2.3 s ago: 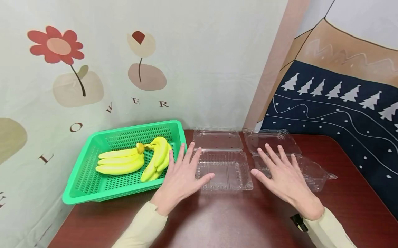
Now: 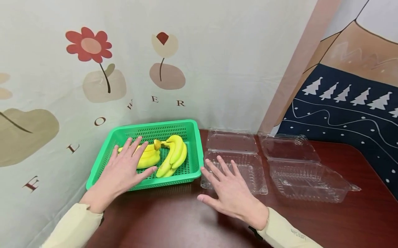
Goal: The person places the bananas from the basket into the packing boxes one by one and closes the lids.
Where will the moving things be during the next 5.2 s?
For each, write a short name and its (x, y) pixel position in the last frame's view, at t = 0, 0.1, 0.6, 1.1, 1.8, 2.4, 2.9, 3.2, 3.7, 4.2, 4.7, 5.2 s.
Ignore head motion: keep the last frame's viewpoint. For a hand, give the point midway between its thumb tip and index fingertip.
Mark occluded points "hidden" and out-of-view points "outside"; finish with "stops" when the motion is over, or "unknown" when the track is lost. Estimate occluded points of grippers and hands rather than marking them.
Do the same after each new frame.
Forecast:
yellow banana bunch: (143, 156) (143, 156) (143, 156) (144, 156) (146, 154) (146, 159) (148, 163) (146, 157) (153, 151) (174, 152) (202, 157) (230, 165)
left hand: (145, 156) (144, 156) (141, 158) (141, 156) (142, 159) (142, 164) (142, 166) (140, 160) (146, 154) (167, 154) (194, 160) (221, 168)

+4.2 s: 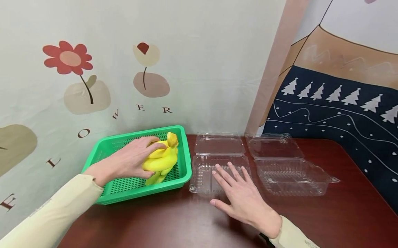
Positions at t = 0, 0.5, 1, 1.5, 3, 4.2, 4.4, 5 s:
yellow banana bunch: (159, 158) (185, 161) (213, 167) (227, 171) (230, 181) (223, 181) stops
left hand: (154, 161) (180, 165) (207, 170) (220, 175) (222, 185) (223, 173) stops
right hand: (207, 188) (218, 194) (230, 200) (235, 203) (237, 204) unknown

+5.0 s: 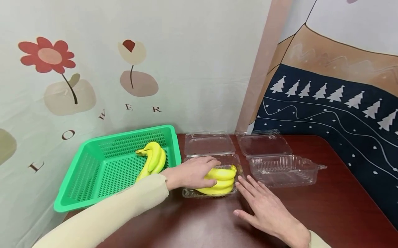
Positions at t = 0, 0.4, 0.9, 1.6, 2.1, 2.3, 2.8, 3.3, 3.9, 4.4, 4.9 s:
clear plastic clamshell box: (275, 161) (275, 161) (275, 161) (275, 161) (275, 161) (275, 161) (282, 159) (283, 159) (286, 161) stops
left hand: (213, 173) (217, 172) (210, 161) (196, 153) (192, 149) (191, 150) (192, 149) (190, 149) (189, 145) stops
right hand: (230, 198) (226, 186) (220, 166) (223, 155) (224, 150) (226, 151) (233, 152) (232, 150) (237, 147) stops

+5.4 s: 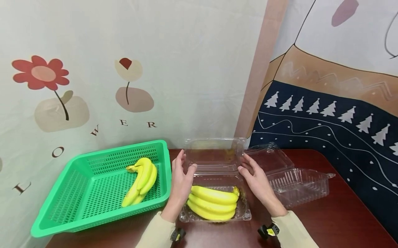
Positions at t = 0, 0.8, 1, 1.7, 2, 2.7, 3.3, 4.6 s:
left hand: (183, 157) (179, 163) (179, 164) (179, 166) (179, 167) (178, 170) (178, 173) (184, 182)
right hand: (236, 161) (236, 163) (237, 164) (240, 164) (241, 164) (241, 165) (242, 167) (241, 183)

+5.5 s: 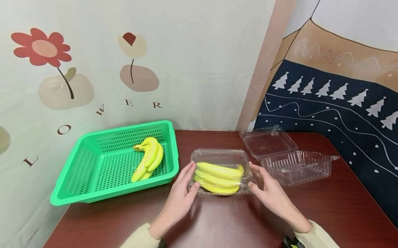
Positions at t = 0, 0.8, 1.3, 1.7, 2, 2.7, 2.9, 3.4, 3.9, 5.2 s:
left hand: (192, 174) (190, 178) (188, 177) (187, 177) (187, 178) (187, 179) (186, 179) (186, 179) (187, 180) (187, 183)
right hand: (244, 175) (243, 177) (244, 177) (246, 176) (246, 178) (245, 182) stops

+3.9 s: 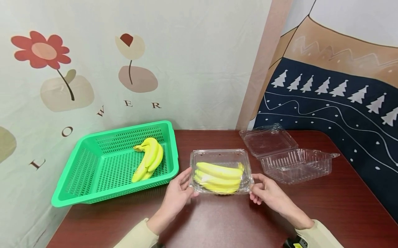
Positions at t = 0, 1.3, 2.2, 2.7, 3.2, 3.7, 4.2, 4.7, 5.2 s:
left hand: (187, 180) (187, 183) (188, 188) (189, 185) (188, 183) (190, 186) (190, 189) stops

